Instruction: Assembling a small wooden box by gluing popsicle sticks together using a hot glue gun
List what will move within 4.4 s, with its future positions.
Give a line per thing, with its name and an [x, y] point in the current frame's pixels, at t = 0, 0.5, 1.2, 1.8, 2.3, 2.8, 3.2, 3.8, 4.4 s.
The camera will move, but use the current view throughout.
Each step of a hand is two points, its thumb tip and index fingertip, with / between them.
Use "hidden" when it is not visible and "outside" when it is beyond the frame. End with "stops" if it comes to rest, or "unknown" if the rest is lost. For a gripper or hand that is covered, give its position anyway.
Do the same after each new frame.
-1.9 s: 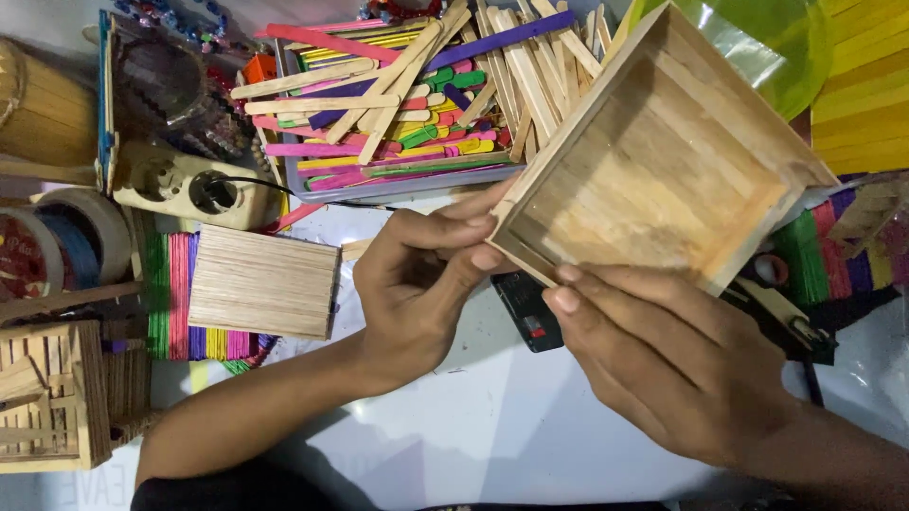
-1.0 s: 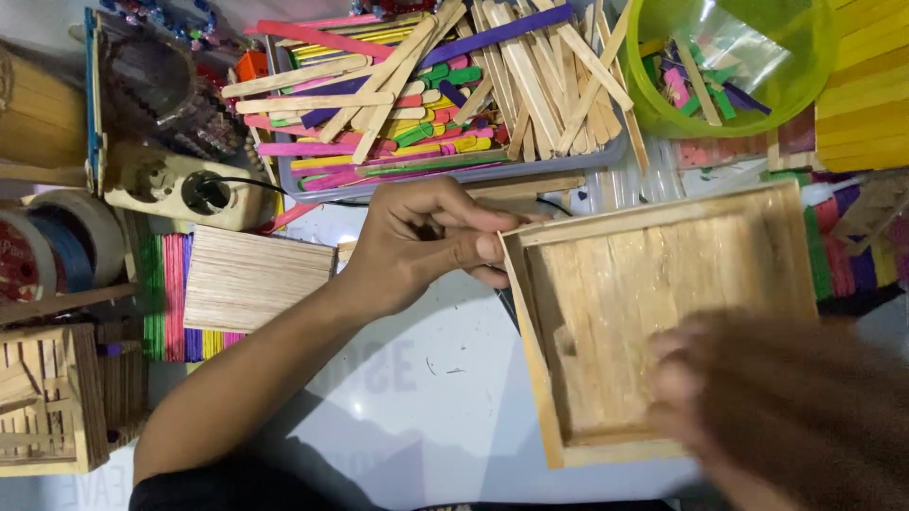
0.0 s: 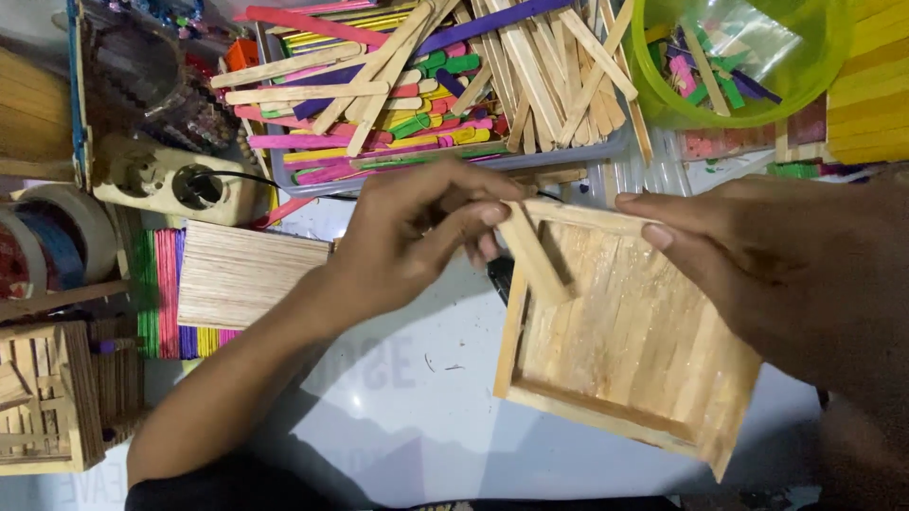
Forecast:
square popsicle-stick box: [629, 326] [631, 331] [608, 327] [601, 340] [602, 336] [606, 332] [611, 324] [620, 326] [604, 329]
short wooden stick piece: [534, 254] [482, 274] [469, 239] hidden hidden hidden [416, 231] [435, 202] [461, 215]
left hand: [496, 214]/[513, 193] [465, 204]/[473, 237] [481, 212]/[502, 205] [505, 224]/[508, 216] [500, 226]/[496, 229] [492, 215]/[506, 203] [436, 204]/[467, 141] [450, 167]/[464, 92] [483, 193]/[471, 191]
right hand: [661, 227]/[623, 187] [659, 221]/[625, 194] [635, 224]/[614, 196] [624, 239]/[599, 214] [618, 232]/[599, 216] [635, 232]/[600, 209] [644, 222]/[606, 209] [652, 223]/[617, 202] [629, 228]/[603, 208]

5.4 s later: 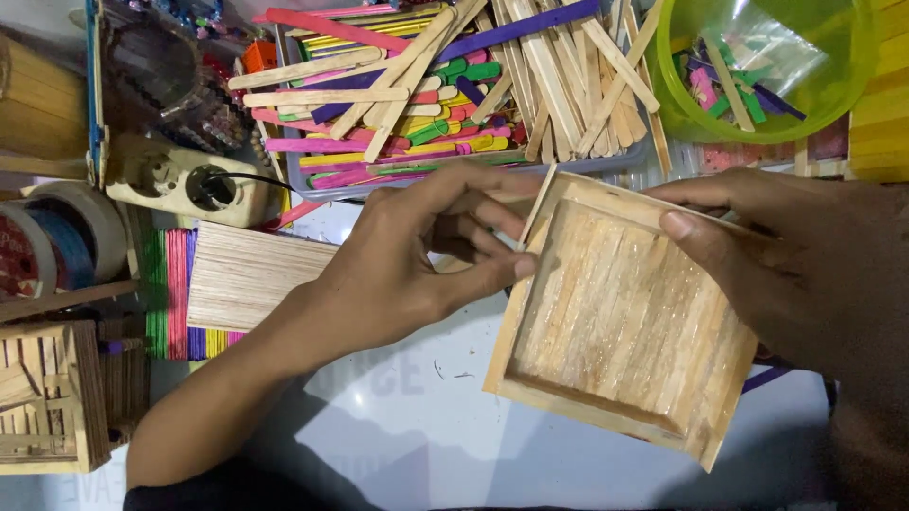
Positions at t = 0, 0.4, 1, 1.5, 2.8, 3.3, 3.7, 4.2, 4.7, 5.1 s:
square popsicle-stick box: [625, 309] [615, 319] [464, 381] [458, 377] [546, 303] stops
short wooden stick piece: [537, 209] [526, 226] [420, 292] [427, 296] [504, 246] [500, 244] [491, 244] [527, 278] [539, 285] [541, 291]
black hot glue gun: [506, 282] [506, 282] [506, 282] [540, 306] [576, 345] [590, 335] [597, 326] [677, 347] [665, 305] [678, 314]
left hand: [530, 277]/[534, 183] [526, 270]/[534, 182] [425, 316]/[452, 253] [426, 317]/[450, 270] [516, 257]/[517, 206] [513, 252]/[510, 217] [494, 245]/[513, 211] [532, 289]/[533, 239] [538, 286]/[530, 260] [539, 292]/[530, 270]
right hand: [677, 216]/[658, 197] [653, 227]/[644, 209] [507, 345]/[499, 310] [592, 304]/[552, 271] [607, 318]/[563, 294] [598, 345]/[591, 292] [601, 327]/[586, 294] [652, 391]/[635, 310] [629, 338]/[683, 331] [642, 335]/[685, 337]

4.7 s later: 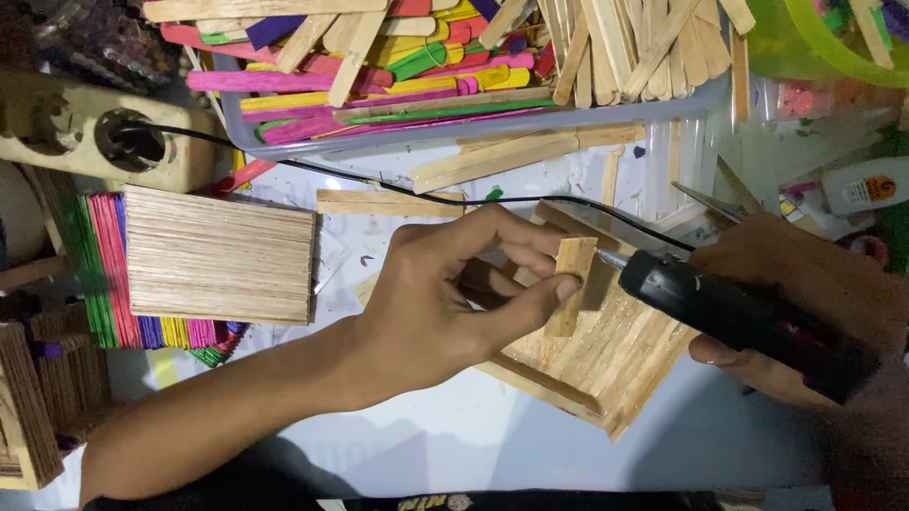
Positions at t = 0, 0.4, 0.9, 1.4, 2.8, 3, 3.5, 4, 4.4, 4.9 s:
short wooden stick piece: [570, 287] [572, 294] [570, 290] [568, 284] [556, 267] [556, 266] [555, 265] [565, 279] stops
black hot glue gun: [741, 321] [745, 322] [739, 332] [731, 341] [716, 368] [713, 375] [713, 379] [722, 368] [739, 362] [730, 363]
left hand: [568, 290]/[558, 252] [569, 297]/[558, 265] [567, 293]/[553, 258] [561, 286]/[548, 249] [549, 268]/[534, 232] [545, 267]/[535, 230] [543, 268]/[533, 229] [558, 279]/[547, 243] stops
right hand: [677, 349]/[738, 332] [684, 332]/[736, 335] [656, 357]/[732, 341] [667, 368]/[677, 299] [669, 387]/[660, 364] [670, 396]/[643, 356] [671, 393]/[642, 378] [680, 387]/[665, 368] [675, 388]/[679, 324] [668, 387]/[688, 333]

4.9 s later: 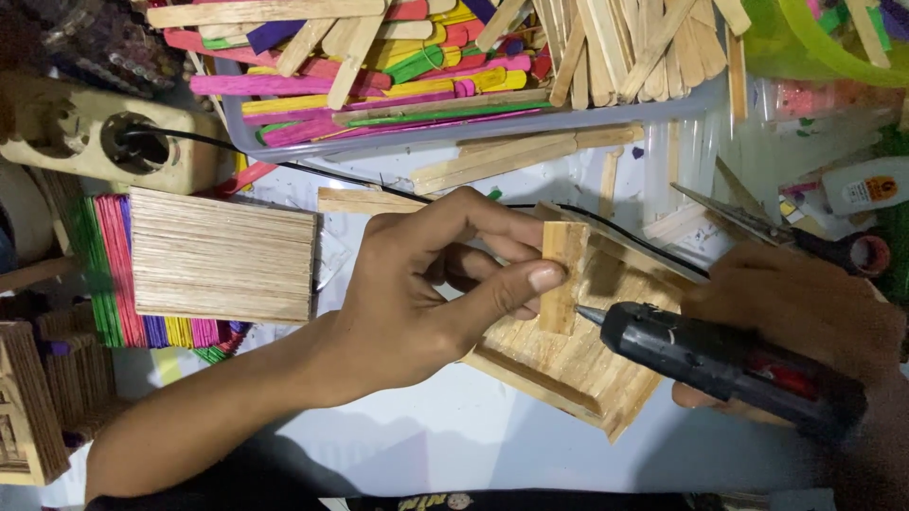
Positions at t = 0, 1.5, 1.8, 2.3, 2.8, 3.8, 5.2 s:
short wooden stick piece: [562, 278] [573, 294] [572, 293] [568, 291] [570, 296] [569, 307] [446, 225]
black hot glue gun: [730, 365] [746, 349] [738, 350] [726, 354] [729, 352] [792, 334] [728, 260]
left hand: [550, 281]/[543, 245] [553, 281]/[560, 253] [552, 281]/[558, 252] [555, 279]/[559, 253] [559, 283]/[558, 258] [549, 289]/[559, 261] [412, 190]/[419, 178]
right hand: [668, 389]/[689, 334] [688, 392]/[673, 302] [685, 387]/[668, 321] [668, 382]/[676, 301] [663, 381]/[689, 315] [722, 365]/[732, 294] [772, 247]/[730, 202]

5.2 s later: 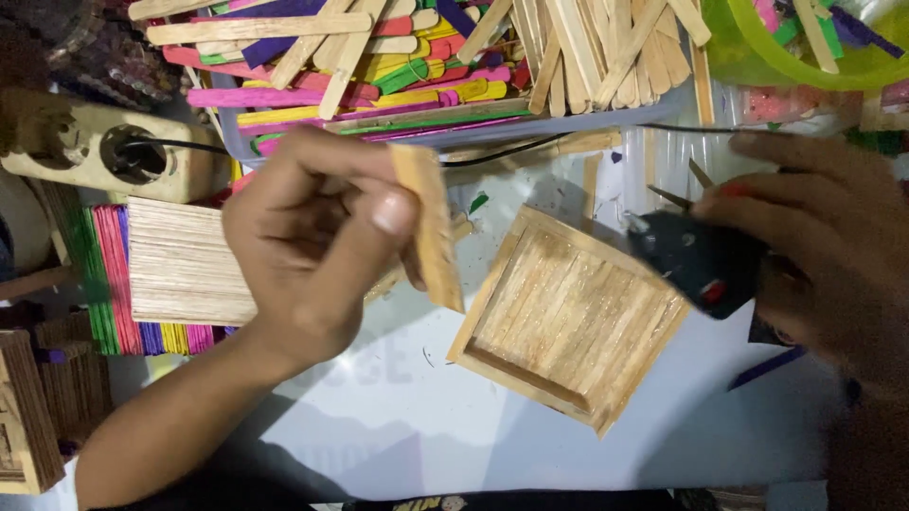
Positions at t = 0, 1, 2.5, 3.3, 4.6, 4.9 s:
square popsicle-stick box: [571, 319] [571, 319] [685, 293] [652, 323] [644, 319] [645, 319]
short wooden stick piece: [430, 227] [482, 232] [456, 220] [468, 242] [475, 239] [475, 240]
black hot glue gun: [703, 258] [667, 228] stops
left hand: [397, 195]/[404, 184] [470, 213]/[465, 197] [453, 195]/[415, 212] [457, 229]/[425, 230] [471, 230]/[434, 231] [462, 232]/[446, 232]
right hand: [744, 246]/[703, 203] [684, 296]/[690, 267] [786, 140]/[728, 142] [770, 198]/[712, 184] [752, 209]/[710, 186] [757, 208]/[718, 184]

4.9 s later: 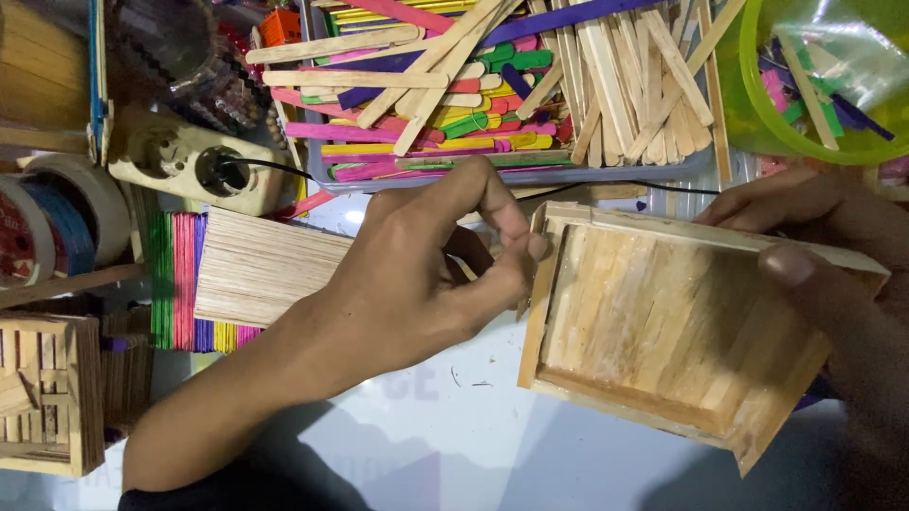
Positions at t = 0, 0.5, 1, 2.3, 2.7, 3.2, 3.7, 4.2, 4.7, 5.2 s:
square popsicle-stick box: [682, 326] [682, 330] [682, 333] [677, 250] [578, 287] [572, 361] [584, 325] [602, 345] [601, 346] [586, 380]
short wooden stick piece: [533, 258] [530, 263] [531, 268] [623, 108] [672, 163] [650, 237] [653, 250] [656, 369] [650, 366] [654, 286]
left hand: [520, 251]/[510, 250] [526, 247]/[513, 251] [539, 245]/[511, 252] [553, 272]/[553, 163] [508, 229]/[525, 160] [534, 269]/[552, 202] [542, 284]/[564, 210] [590, 443]/[612, 433] [596, 421]/[600, 423] [553, 326]/[582, 278]
right hand: [770, 251]/[736, 230] [776, 252]/[738, 233] [774, 260]/[733, 237] [831, 213]/[798, 193] [750, 315]/[751, 231] [699, 299]/[700, 216] [698, 322]/[714, 228] [674, 472]/[725, 414] [702, 430]/[720, 357] [714, 314]/[706, 262]

